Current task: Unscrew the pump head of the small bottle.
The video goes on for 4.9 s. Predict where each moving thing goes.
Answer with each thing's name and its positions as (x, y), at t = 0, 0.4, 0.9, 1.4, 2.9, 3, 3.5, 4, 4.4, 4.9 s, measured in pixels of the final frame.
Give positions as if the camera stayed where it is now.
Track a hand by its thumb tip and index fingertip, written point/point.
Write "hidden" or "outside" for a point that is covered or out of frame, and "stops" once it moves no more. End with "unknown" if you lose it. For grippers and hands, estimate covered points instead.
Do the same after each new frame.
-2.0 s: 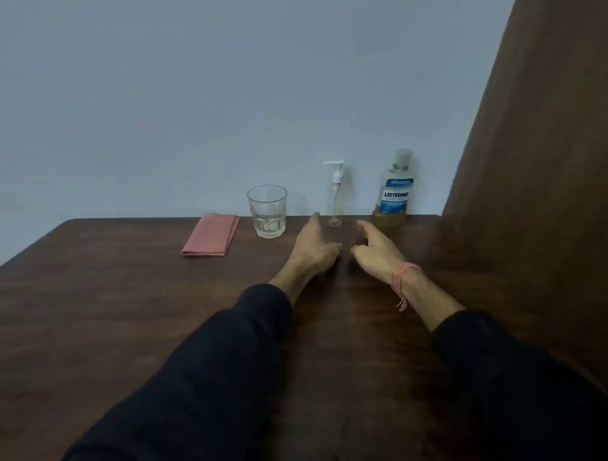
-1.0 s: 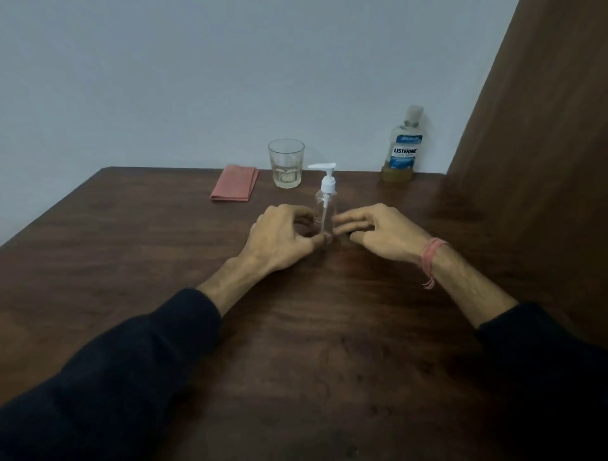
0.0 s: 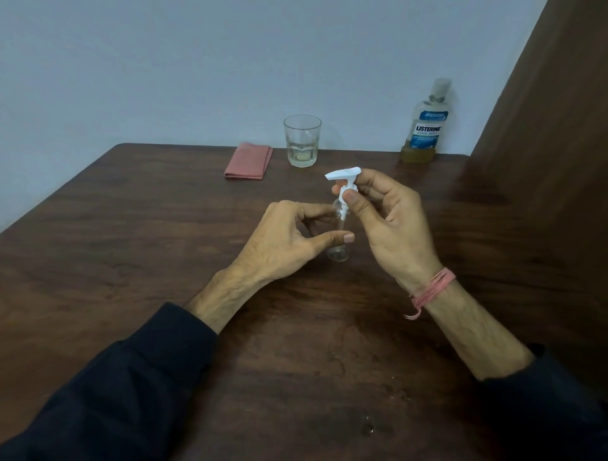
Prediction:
white pump head with tube: (348, 186) (351, 186) (354, 186) (353, 184) (352, 182) (355, 178) (427, 135) (413, 184) (397, 226) (394, 232)
right hand: (345, 192)/(338, 176) (340, 203)/(349, 170) (348, 207)/(360, 176) (350, 205)/(373, 164) (347, 204)/(348, 179) (353, 197)/(349, 174) (429, 153)/(426, 133) (412, 186)/(402, 185) (383, 229)/(392, 227) (380, 238)/(390, 232)

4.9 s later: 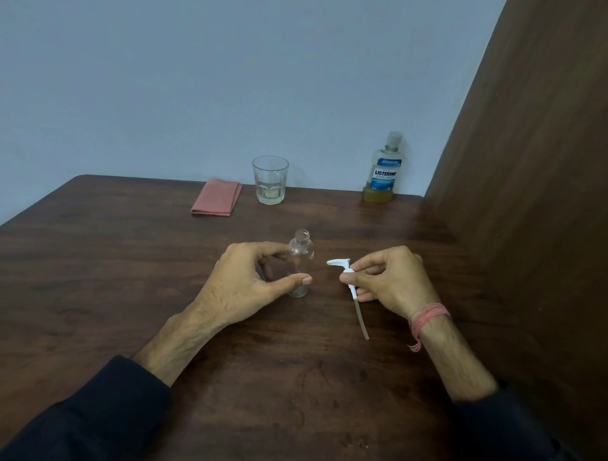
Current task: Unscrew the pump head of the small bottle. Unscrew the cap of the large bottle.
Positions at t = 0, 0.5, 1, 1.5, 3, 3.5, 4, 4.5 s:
large Listerine bottle: (384, 173) (384, 173) (384, 173) (384, 173) (422, 260) stops
translucent bottle cap: (393, 140) (393, 140) (393, 140) (393, 140) (456, 214) (450, 214) (451, 211) (459, 206)
left hand: (308, 276)/(301, 256) (315, 300)/(298, 256) (365, 236)/(352, 219) (398, 191)/(366, 162) (421, 274)/(406, 247) (423, 275)/(408, 246) stops
right hand: (341, 278)/(351, 272) (348, 247)/(360, 262) (393, 206)/(390, 214) (418, 164)/(417, 162) (433, 220)/(451, 200) (427, 228)/(450, 205) (439, 223)/(453, 197) (454, 215)/(454, 196)

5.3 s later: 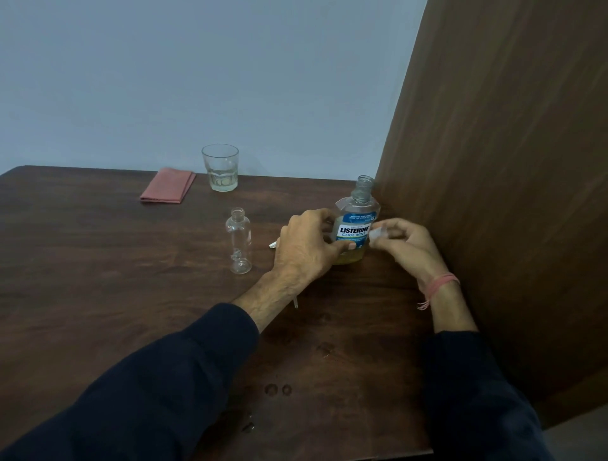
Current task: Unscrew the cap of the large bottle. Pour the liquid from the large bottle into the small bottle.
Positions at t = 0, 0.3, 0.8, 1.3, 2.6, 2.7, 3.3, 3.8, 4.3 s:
large Listerine bottle: (354, 228) (355, 228) (352, 228) (346, 228) (305, 206) (306, 205) (308, 199) (312, 196) (313, 195)
translucent bottle cap: (378, 236) (374, 250) stops
left hand: (355, 244)/(336, 219) (355, 246)/(339, 221) (344, 254)/(324, 202) (256, 224)/(236, 203) (243, 227)/(235, 211) stops
right hand: (370, 242)/(371, 229) (364, 255)/(364, 243) (392, 211)/(388, 196) (342, 196)/(361, 176) (272, 213)/(257, 180) (273, 213)/(258, 181) (277, 212)/(256, 178) stops

